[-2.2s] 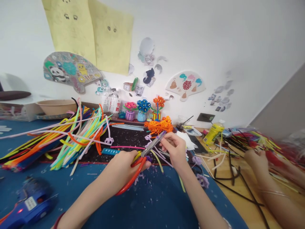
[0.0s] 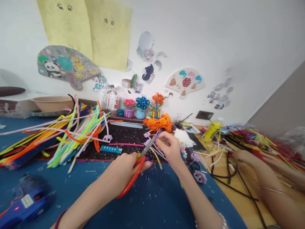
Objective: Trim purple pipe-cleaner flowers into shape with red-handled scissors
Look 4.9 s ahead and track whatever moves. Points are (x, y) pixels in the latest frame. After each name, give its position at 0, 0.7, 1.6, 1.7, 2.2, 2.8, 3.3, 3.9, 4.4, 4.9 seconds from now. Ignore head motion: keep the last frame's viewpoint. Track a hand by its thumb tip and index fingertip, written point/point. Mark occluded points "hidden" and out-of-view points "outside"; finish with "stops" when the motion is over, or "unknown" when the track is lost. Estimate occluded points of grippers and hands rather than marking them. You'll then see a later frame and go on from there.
red-handled scissors: (142, 155) (136, 144) (138, 146) (138, 145) (130, 137) (131, 140) (126, 137) (131, 139) (132, 140) (138, 144)
dark purple pipe-cleaner flower: (147, 159) (144, 163) (147, 173) (148, 173) (144, 162) (141, 169) (163, 171) (157, 174) (156, 167) (160, 137)
left hand: (148, 163)/(136, 171) (142, 149)/(136, 158) (151, 160)/(145, 160) (151, 160)/(144, 160) (146, 150)/(139, 151) (147, 152)/(141, 156) (143, 146)/(139, 151) (145, 150)/(140, 152) (145, 151)/(141, 156) (151, 159)/(143, 157)
right hand: (155, 140)/(158, 144) (155, 139)/(157, 141) (152, 143)/(155, 144) (151, 142)/(154, 144) (145, 147)/(145, 149) (146, 150)/(146, 150) (149, 160)/(159, 167) (159, 179)/(162, 175) (157, 172)/(159, 170) (158, 145)/(164, 144)

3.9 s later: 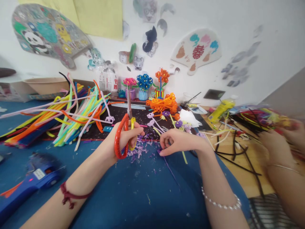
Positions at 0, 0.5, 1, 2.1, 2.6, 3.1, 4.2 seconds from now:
red-handled scissors: (130, 118) (132, 119) (139, 123) (124, 115) (127, 117) (135, 120) (141, 128)
dark purple pipe-cleaner flower: (160, 151) (158, 145) (163, 116) (165, 111) (166, 110) (181, 101) (197, 100)
left hand: (147, 129)/(141, 132) (147, 130)/(143, 135) (154, 137)/(145, 136) (145, 127)/(140, 131) (148, 130)/(143, 134) (146, 124)/(139, 130) (143, 135)/(136, 134)
right hand: (162, 156)/(165, 153) (160, 150)/(162, 148) (161, 123)/(168, 123) (164, 121)/(167, 105) (163, 120)/(165, 104) (176, 110)/(181, 98) (189, 106)/(198, 97)

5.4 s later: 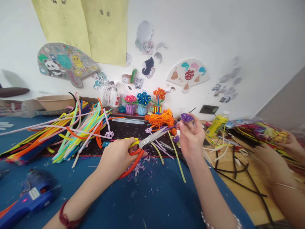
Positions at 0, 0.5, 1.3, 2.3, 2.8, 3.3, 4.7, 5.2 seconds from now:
dark purple pipe-cleaner flower: (186, 118) (186, 117) (185, 118) (182, 118) (183, 117) (179, 119) (180, 118) (178, 120)
right hand: (181, 124)/(189, 115) (180, 124)/(188, 116) (179, 124)/(186, 117) (177, 125)/(184, 117) (179, 124)/(185, 116) (176, 125)/(182, 117) stops

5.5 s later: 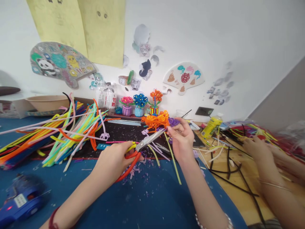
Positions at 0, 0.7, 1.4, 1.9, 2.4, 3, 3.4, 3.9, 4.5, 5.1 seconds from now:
red-handled scissors: (137, 148) (139, 150) (139, 149) (138, 149) (137, 146) (142, 164) (142, 163) (141, 164) (142, 163) (129, 148)
dark purple pipe-cleaner flower: (173, 122) (173, 122) (173, 121) (173, 122) (174, 122) (173, 123) (171, 123) (171, 123) (170, 124) (158, 129)
left hand: (140, 155)/(132, 155) (143, 158)/(128, 163) (141, 157)/(133, 158) (143, 157)/(130, 161) (143, 154)/(133, 157) (146, 177)/(138, 178) (146, 174)/(134, 179) (146, 174)/(135, 180) (145, 174)/(136, 180) (141, 149)/(138, 165)
right hand: (169, 128)/(177, 120) (170, 128)/(178, 118) (170, 128)/(177, 119) (170, 128)/(177, 120) (171, 129)/(178, 120) (170, 130)/(179, 118) (169, 130)/(178, 119) (169, 130)/(177, 120) (168, 129)/(176, 119) (156, 135)/(162, 125)

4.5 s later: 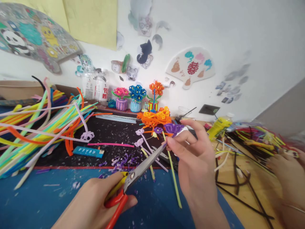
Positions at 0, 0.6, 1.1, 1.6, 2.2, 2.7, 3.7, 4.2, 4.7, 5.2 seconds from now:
red-handled scissors: (130, 179) (109, 163) (106, 167) (116, 170) (114, 169) (122, 165) (127, 173) (128, 174) (128, 174) (128, 171)
dark purple pipe-cleaner flower: (173, 130) (155, 135) (149, 138) (156, 150) (166, 143) (168, 138) stops
left hand: (132, 198)/(119, 206) (127, 167)/(121, 190) (129, 175)/(117, 198) (133, 188)/(118, 205) (121, 179)/(113, 189) (124, 180)/(112, 184) (129, 184)/(117, 189) (129, 184)/(116, 190) (129, 185)/(115, 193) (128, 186)/(117, 187)
right hand: (171, 139)/(183, 123) (151, 146)/(161, 129) (147, 148)/(154, 128) (160, 134)/(141, 144) (156, 137)/(157, 141) (178, 130)/(165, 129) (180, 130)/(177, 124) stops

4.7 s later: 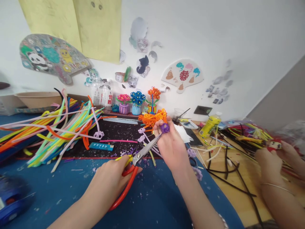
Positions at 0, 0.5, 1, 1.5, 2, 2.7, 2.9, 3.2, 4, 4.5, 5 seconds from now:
red-handled scissors: (135, 160) (135, 157) (135, 158) (135, 158) (133, 155) (103, 136) (97, 134) (89, 133) (110, 135) (127, 153) (124, 148)
dark purple pipe-cleaner flower: (164, 128) (164, 128) (162, 129) (162, 129) (158, 130) (148, 137) (146, 138) (145, 138) (151, 128) (158, 125) (157, 125)
left hand: (136, 167)/(126, 173) (135, 167)/(127, 168) (136, 167)/(126, 171) (137, 169)/(126, 173) (135, 163)/(122, 171) (120, 143)/(123, 157) (114, 139)/(121, 153) (116, 141)/(118, 155) (115, 147)/(106, 147) (118, 160)/(117, 153) (117, 155)/(112, 157)
right hand: (171, 121)/(168, 119) (171, 121)/(168, 119) (168, 122)/(168, 118) (168, 122)/(168, 119) (163, 124)/(162, 122) (151, 129)/(148, 128) (149, 130)/(146, 130) (149, 131)/(143, 135) (153, 130)/(149, 122) (159, 127)/(158, 119) (160, 127)/(157, 120)

